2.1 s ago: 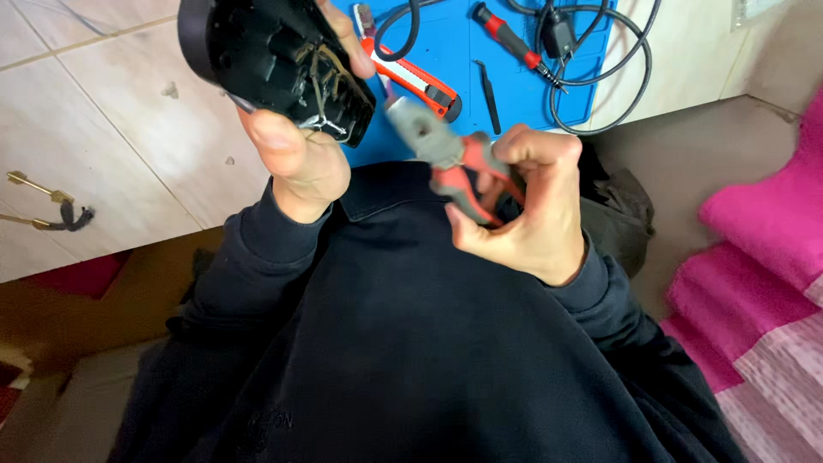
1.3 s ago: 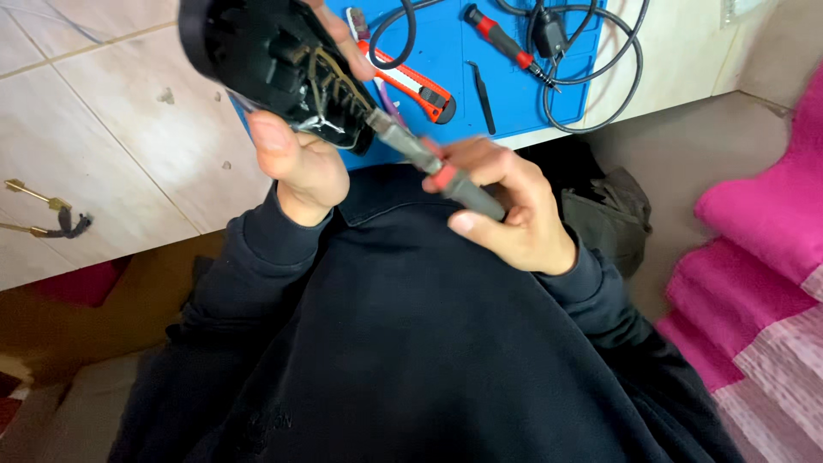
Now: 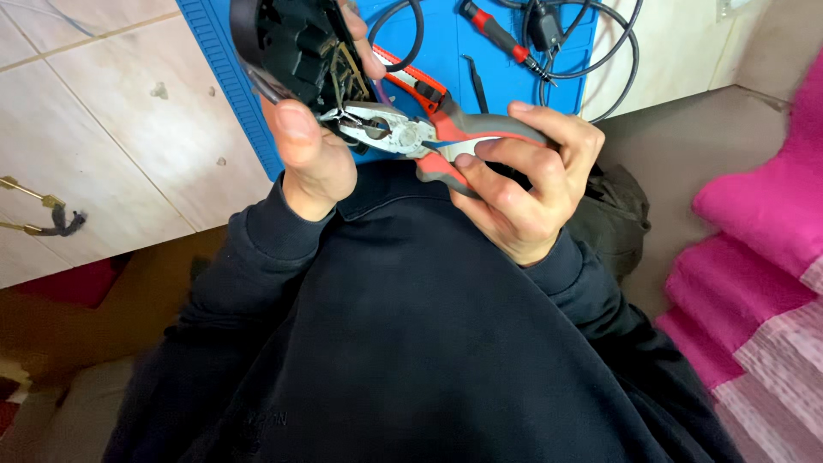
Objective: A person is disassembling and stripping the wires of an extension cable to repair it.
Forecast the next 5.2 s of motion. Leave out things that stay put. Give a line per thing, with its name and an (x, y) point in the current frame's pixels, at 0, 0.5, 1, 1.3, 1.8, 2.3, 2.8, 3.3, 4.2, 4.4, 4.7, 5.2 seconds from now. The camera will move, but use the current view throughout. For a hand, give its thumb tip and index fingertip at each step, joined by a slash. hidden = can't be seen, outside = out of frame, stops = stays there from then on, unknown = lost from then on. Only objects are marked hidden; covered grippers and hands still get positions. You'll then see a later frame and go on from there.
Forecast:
black power strip housing: (298, 58) (299, 58) (298, 58) (298, 57) (293, 58) (291, 64) (262, 61) (278, 68) (270, 89) (284, 85) (301, 74) (288, 83)
red and grey pliers: (435, 139) (434, 142) (425, 160) (416, 171) (419, 170) (427, 170) (411, 177) (407, 188) (415, 186) (420, 185) (413, 189) (427, 186)
black power cable with stripped end: (415, 49) (416, 50) (416, 47) (414, 49) (413, 39) (413, 37) (403, 36) (410, 42) (405, 70) (410, 73) (422, 80) (414, 86)
left hand: (297, 113)/(346, 34) (299, 112)/(347, 34) (290, 118)/(353, 35) (297, 121)/(352, 33) (286, 140)/outside (279, 156)/outside (246, 160)/outside (261, 155)/outside (254, 168)/(366, 78) (270, 164)/(370, 77) (269, 120)/(368, 57) (247, 138)/(348, 52)
right hand: (454, 170)/(463, 163) (454, 187)/(465, 160) (456, 195)/(461, 176) (465, 190)/(448, 173) (412, 226)/(476, 158) (428, 194)/(479, 158) (431, 219)/(438, 147) (466, 209)/(403, 209) (455, 225)/(448, 200) (457, 220)/(457, 210) (456, 200)/(416, 210) (471, 225)/(461, 214)

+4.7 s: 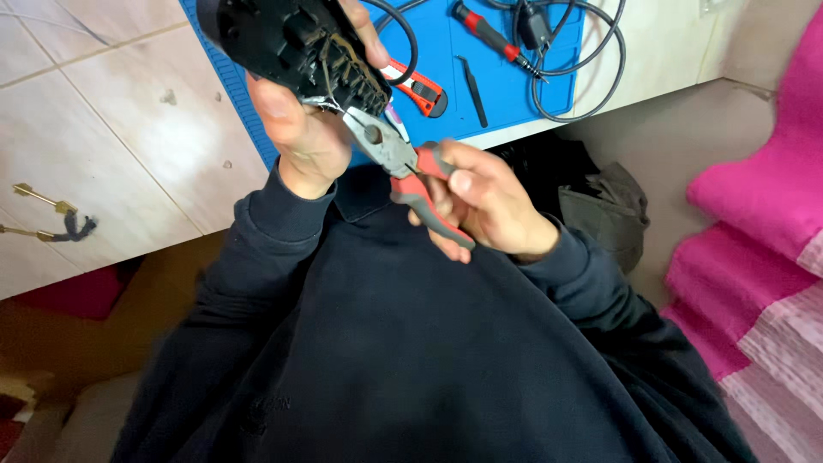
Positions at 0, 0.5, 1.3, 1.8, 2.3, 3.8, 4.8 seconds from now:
black power strip housing: (296, 49) (283, 57) (365, 71) (357, 80) (350, 75) (349, 74) (364, 49)
red and grey pliers: (409, 170) (422, 164) (490, 157) (480, 167) (490, 149) (495, 133) (491, 134)
black power cable with stripped end: (413, 54) (405, 58) (309, 86) (443, 42) (288, 69) (284, 67) (305, 64)
left hand: (265, 89)/(360, 37) (244, 106)/(341, 31) (352, 152)/(354, 5) (350, 139)/(391, 6) (355, 156)/(374, 4) (349, 142)/(377, 31) (354, 122)/outside
right hand: (450, 176)/(412, 193) (466, 199)/(456, 192) (535, 185)/(525, 174) (515, 152)/(487, 197) (550, 170)/(538, 163) (550, 158)/(542, 149) (533, 156)/(526, 145)

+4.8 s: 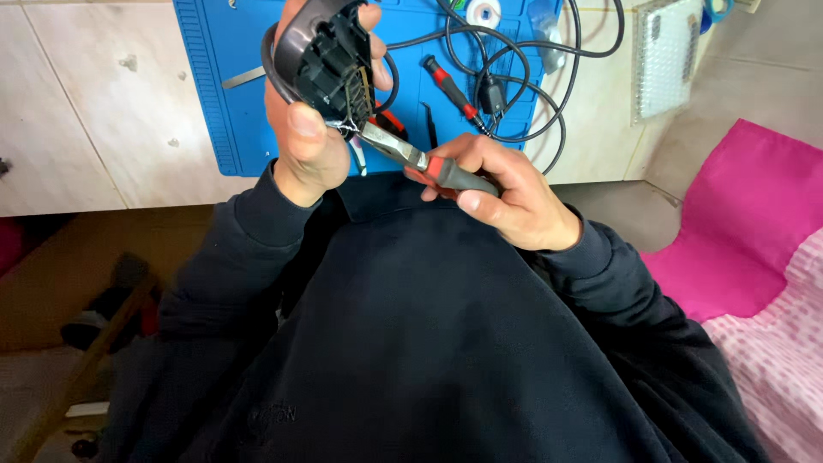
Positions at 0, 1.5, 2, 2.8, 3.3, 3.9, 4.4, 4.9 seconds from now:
black power strip housing: (328, 62) (313, 63) (325, 65) (323, 64) (298, 63) (316, 64) (324, 78) (298, 63)
red and grey pliers: (431, 167) (433, 170) (430, 170) (429, 186) (422, 168) (432, 167) (432, 191) (427, 169)
black power cable with stripped end: (269, 58) (248, 52) (256, 59) (248, 50) (232, 50) (243, 54) (251, 57) (228, 49)
left hand: (302, 120)/outside (288, 136)/outside (298, 135)/(357, 17) (288, 148)/(377, 29) (279, 148)/outside (287, 136)/(364, 39) (290, 153)/(388, 55) (281, 146)/outside
right hand: (462, 195)/(461, 186) (464, 198)/(461, 191) (462, 198)/(452, 190) (448, 173)/(459, 247) (457, 192)/(451, 194) (470, 195)/(458, 188) (449, 174)/(472, 225) (462, 199)/(464, 199)

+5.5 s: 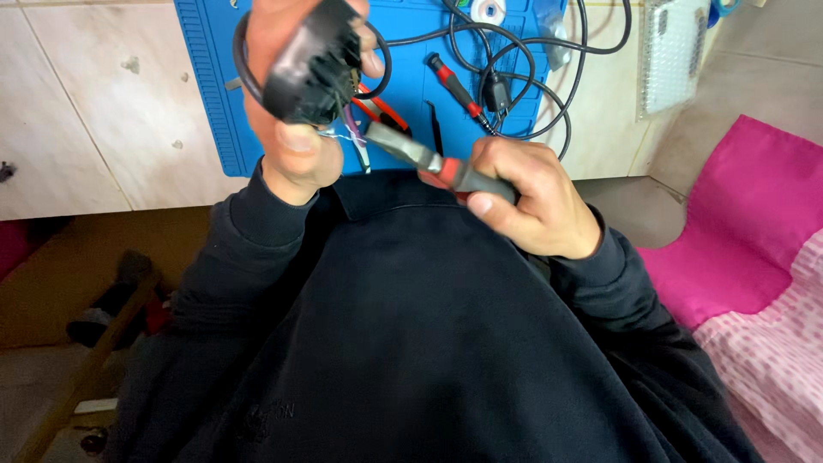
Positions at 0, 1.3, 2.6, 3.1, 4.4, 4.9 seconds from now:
black power strip housing: (312, 67) (325, 70) (331, 89) (306, 73) (379, 60) (393, 56)
red and grey pliers: (440, 166) (433, 191) (437, 196) (421, 107) hidden (439, 120)
black power cable with stripped end: (240, 54) (245, 61) (242, 66) (222, 53) (301, 7) (316, 48)
left hand: (293, 137)/(343, 3) (288, 151)/(384, 55) (291, 182)/(389, 74) (279, 152)/(356, 11) (318, 62)/(387, 66) (323, 82)/(388, 63)
right hand: (475, 199)/(478, 193) (469, 181)/(435, 225) (461, 180)/(451, 249) (429, 137)/(456, 139) (390, 103)/(378, 110) (399, 94)/(405, 89)

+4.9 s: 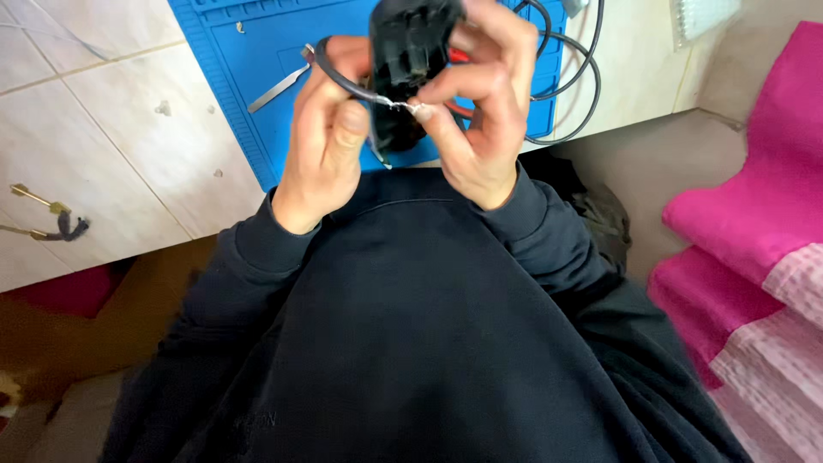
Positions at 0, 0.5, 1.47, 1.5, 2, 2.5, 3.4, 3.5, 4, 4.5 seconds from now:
black power strip housing: (409, 64) (396, 57) (418, 70) (417, 70) (403, 75) (404, 76) (387, 80) (389, 80) (388, 77) (394, 81)
black power cable with stripped end: (334, 75) (403, 99) (372, 61) (370, 59) (377, 48) (388, 43) (374, 43) (377, 44) (377, 41) (385, 44)
left hand: (350, 113)/(404, 69) (401, 89)/(399, 82) (368, 95)/(368, 96) (369, 96)/(370, 98) (379, 107)/(357, 57) (377, 111)/(362, 66) (371, 101)/(341, 61) (374, 106)/(341, 62) (379, 99)/(345, 61) (384, 103)/(350, 70)
right hand: (420, 99)/(425, 91) (417, 97)/(417, 86) (421, 104)/(433, 91) (422, 107)/(434, 90) (431, 97)/(443, 91) (426, 84)/(428, 86) (436, 93)/(441, 104) (437, 106)/(438, 105) (437, 96)/(446, 100) (453, 103)/(437, 131)

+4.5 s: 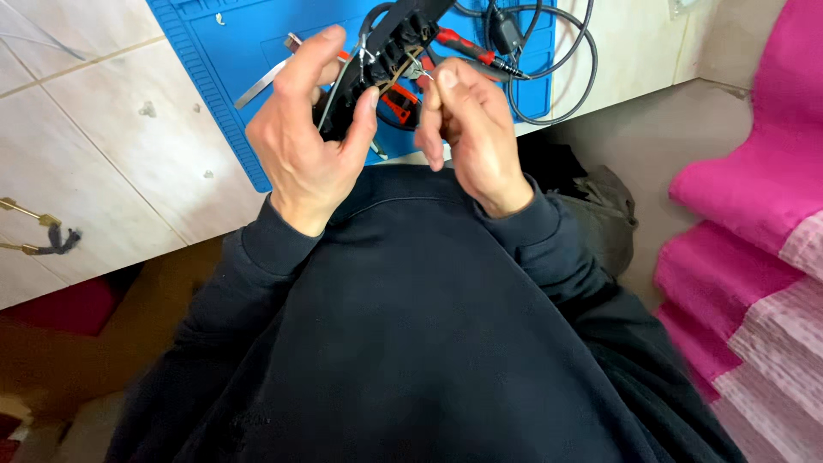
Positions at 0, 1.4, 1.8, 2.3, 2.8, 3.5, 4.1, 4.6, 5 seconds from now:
black power strip housing: (379, 58) (381, 61) (381, 55) (384, 58) (398, 63) (403, 76) (372, 81) (388, 66) (381, 80)
black power cable with stripped end: (368, 18) (368, 21) (369, 20) (374, 19) (381, 21) (378, 34) (337, 23) (339, 22) (312, 5)
left hand: (371, 83)/(332, 46) (373, 84)/(329, 45) (372, 79)/(330, 37) (374, 84)/(334, 40) (385, 94)/(365, 50) (360, 71)/(356, 75) (328, 70)/(321, 76) (299, 65)/(297, 65) (296, 33)/(293, 35)
right hand: (443, 76)/(428, 109) (445, 72)/(447, 67) (441, 72)/(427, 102) (433, 77)/(441, 79) (473, 82)/(447, 81) (422, 94)/(426, 35) (383, 99)/(398, 78) (405, 86)/(423, 61) (416, 100)/(392, 71)

